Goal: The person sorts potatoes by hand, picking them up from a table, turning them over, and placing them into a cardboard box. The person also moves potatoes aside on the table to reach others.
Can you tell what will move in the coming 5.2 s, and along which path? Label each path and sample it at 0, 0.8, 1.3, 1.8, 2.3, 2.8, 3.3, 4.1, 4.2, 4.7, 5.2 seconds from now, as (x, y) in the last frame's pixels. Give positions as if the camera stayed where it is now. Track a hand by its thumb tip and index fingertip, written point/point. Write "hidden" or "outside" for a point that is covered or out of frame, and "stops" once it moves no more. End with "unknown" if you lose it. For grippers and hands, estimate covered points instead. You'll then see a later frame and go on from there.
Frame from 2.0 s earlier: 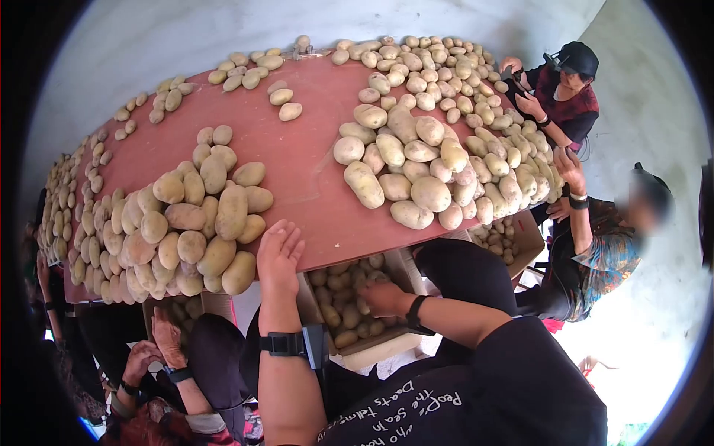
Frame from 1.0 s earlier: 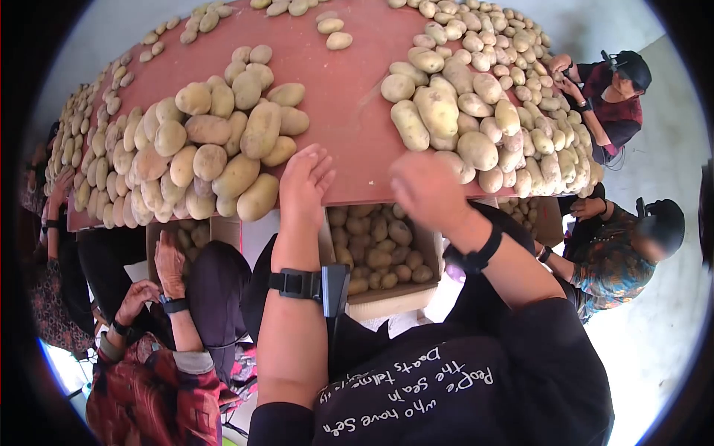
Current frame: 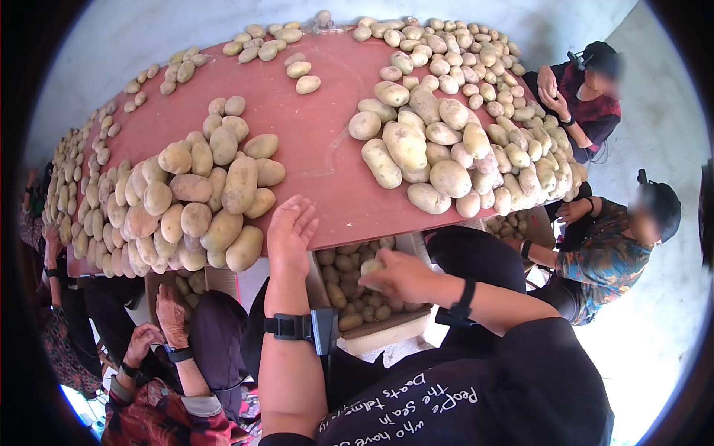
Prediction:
pale oval potato with dark specks: (371, 271) (395, 201) stops
small round pinkish potato: hidden hidden hidden hidden hidden hidden (384, 314) (302, 150) (285, 141) (296, 125) (296, 125)
small yellow oval potato: hidden hidden hidden hidden hidden hidden (368, 301) (334, 141) (326, 135) (321, 149) (321, 149)
right hand: (387, 289)/(368, 279) (402, 227)/(390, 202) (389, 314)/(378, 307) (384, 317)/(377, 308) (385, 320)/(374, 305) (387, 318)/(375, 303) (375, 312)/(362, 303) (354, 168)/(338, 164) (358, 179)/(336, 175) (404, 292)/(403, 290) (403, 301)/(403, 292)

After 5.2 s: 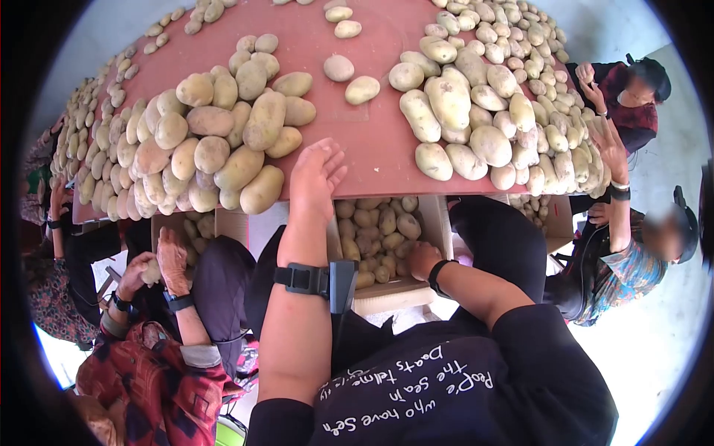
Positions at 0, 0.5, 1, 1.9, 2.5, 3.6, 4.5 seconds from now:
pale oval potato: hidden hidden (378, 262) (363, 98) (367, 87) stops
small pale yellow potato: hidden hidden (410, 265) (371, 70) stops
left hand: (322, 149)/(331, 141) (320, 151)/(327, 141) (312, 150)/(320, 141) (316, 149)/(320, 139) (308, 147)/(317, 138) (314, 147)/(324, 141) (315, 148)/(324, 141)
right hand: (419, 266)/(420, 257) (421, 262)/(418, 260) (395, 253)/(373, 248) (364, 101)/(367, 74) (354, 202)/(342, 194) (360, 285)/(363, 256) (366, 284)/(367, 256)

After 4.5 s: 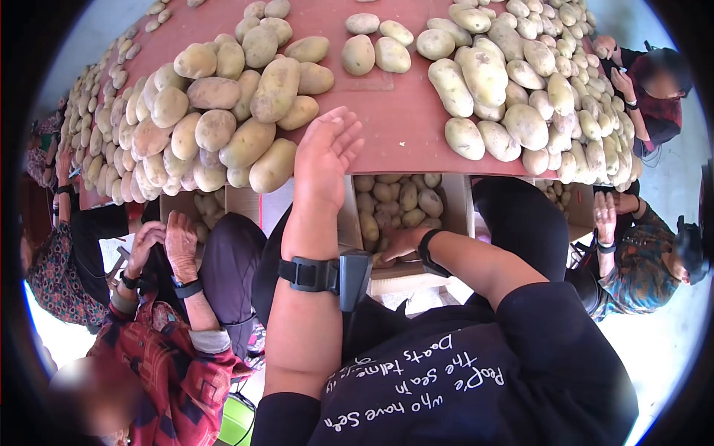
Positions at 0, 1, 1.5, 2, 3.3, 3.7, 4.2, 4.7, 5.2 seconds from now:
small round pinkish potato: (363, 23) (363, 23) (363, 23) (357, 9) stops
small yellow oval potato: (358, 55) (358, 55) (358, 55) (343, 30) stops
pale oval potato: (392, 55) (392, 55) (392, 55) (385, 21) stops
small pale yellow potato: (395, 32) (395, 32) (395, 32) (408, 23) stops
oblong yellowish potato: hidden (386, 262) (377, 91) (345, 57) (343, 67) stops
beige oval potato: hidden (391, 245) (398, 69) (369, 34) stops
small blemished pale potato: hidden (408, 261) hidden hidden (390, 62) stops
long pale yellow potato: hidden hidden hidden hidden hidden hidden (382, 244) (398, 98) (374, 46)
right hand: (384, 265)/(386, 233) (394, 269)/(382, 250) (388, 110)/(392, 68) (366, 68)/(357, 30) (371, 240)/(374, 217) (369, 235)/(374, 218) (387, 252)/(383, 236) (422, 101)/(414, 68) (377, 44)/(390, 30)

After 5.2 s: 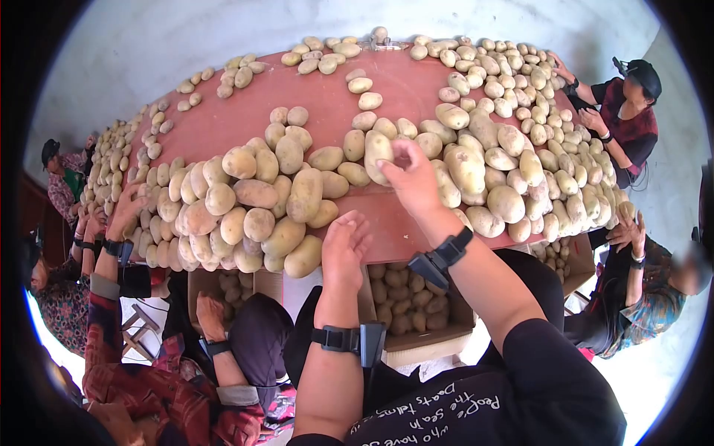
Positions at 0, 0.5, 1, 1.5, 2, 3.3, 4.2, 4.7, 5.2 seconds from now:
pale oval potato with dark specks: (457, 223) (457, 223) (457, 223) (457, 223) (457, 223) (458, 223) (484, 248) (492, 249) (428, 192)
long pale yellow potato: (378, 157) (356, 157) stops
large smooth tan potato: hidden hidden hidden hidden hidden (424, 224) (451, 232) (458, 229) (458, 229)
left hand: (350, 223)/(354, 213) (343, 224)/(349, 214) (359, 222)/(365, 212) (371, 223)/(377, 213) (411, 222)/(413, 216) (426, 236)/(409, 212) (460, 248)/(437, 221) (466, 246)/(442, 223) (405, 235)/(389, 218)
right hand: (381, 160)/(389, 147) (384, 248)/(381, 244) (399, 262)/(402, 256) (399, 257)/(402, 250) (399, 261)/(401, 252) (461, 257)/(468, 229) (490, 260)/(499, 235) (502, 259)/(502, 240) (432, 207)/(440, 186)

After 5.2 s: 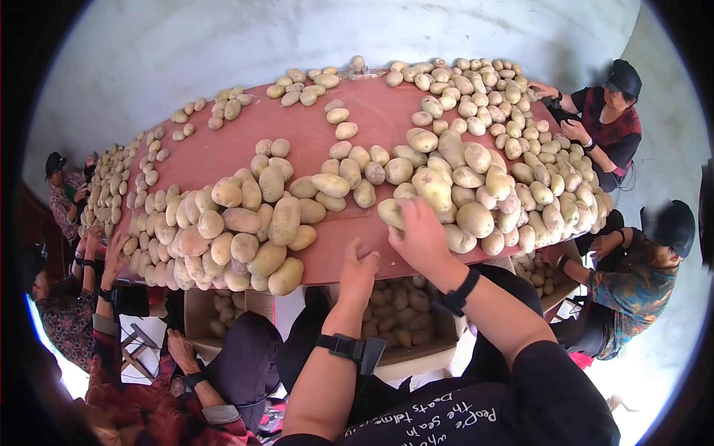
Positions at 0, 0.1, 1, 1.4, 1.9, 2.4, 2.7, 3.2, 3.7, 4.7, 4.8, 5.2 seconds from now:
left hand: (375, 254)/(362, 239) (366, 252)/(355, 237) (325, 244)/(331, 234) (363, 245)/(368, 237) (374, 230)/(383, 226) (374, 248)/(375, 238) (398, 270)/(392, 249) (385, 258)/(375, 243) (327, 244)/(336, 239) (394, 260)/(395, 244) (391, 262)/(394, 243) (363, 251)/(368, 244)
right hand: (395, 228)/(401, 208) (395, 230)/(393, 216) (406, 307)/(401, 299) (395, 297)/(390, 289) (395, 316)/(393, 299) (402, 284)/(410, 257) (408, 277)/(410, 259) (408, 296)/(405, 285) (420, 302)/(417, 295) (391, 326)/(386, 305) (394, 331)/(388, 310) (388, 325)/(386, 292)

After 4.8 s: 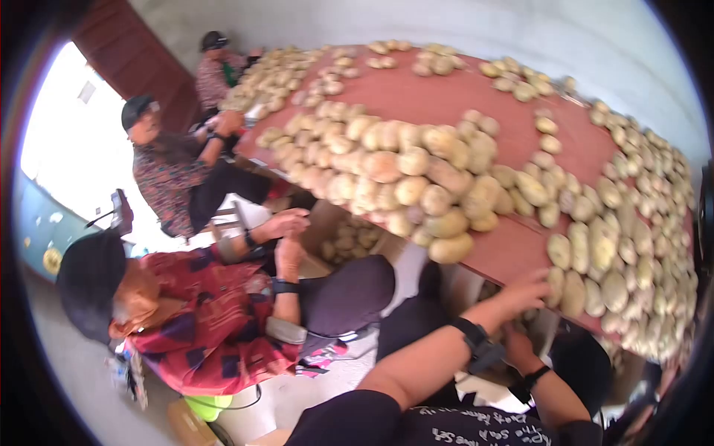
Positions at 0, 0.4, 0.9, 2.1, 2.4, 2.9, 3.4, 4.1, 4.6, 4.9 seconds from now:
plump tan potato with a brown patch: hidden (517, 327) (539, 280) (539, 273) stops
slender yellow potato: hidden hidden hidden hidden hidden hidden (501, 292) (516, 261) stops
left hand: (550, 289)/(555, 273) (537, 266)/(536, 261) (533, 293)/(537, 259) (527, 273)/(531, 257) (529, 279)/(531, 263) (527, 273)/(528, 258) (505, 253)/(506, 241) (515, 267)/(514, 249) (515, 266)/(513, 248) (511, 252)/(509, 243)
right hand: (494, 347)/(501, 326) (510, 341)/(527, 312) (545, 304)/(553, 290) (470, 340)/(467, 330) (464, 334)/(464, 329) (465, 333)/(465, 331) (511, 306)/(503, 298) (515, 337)/(514, 325) (501, 342)/(498, 335) (499, 341)/(497, 336)

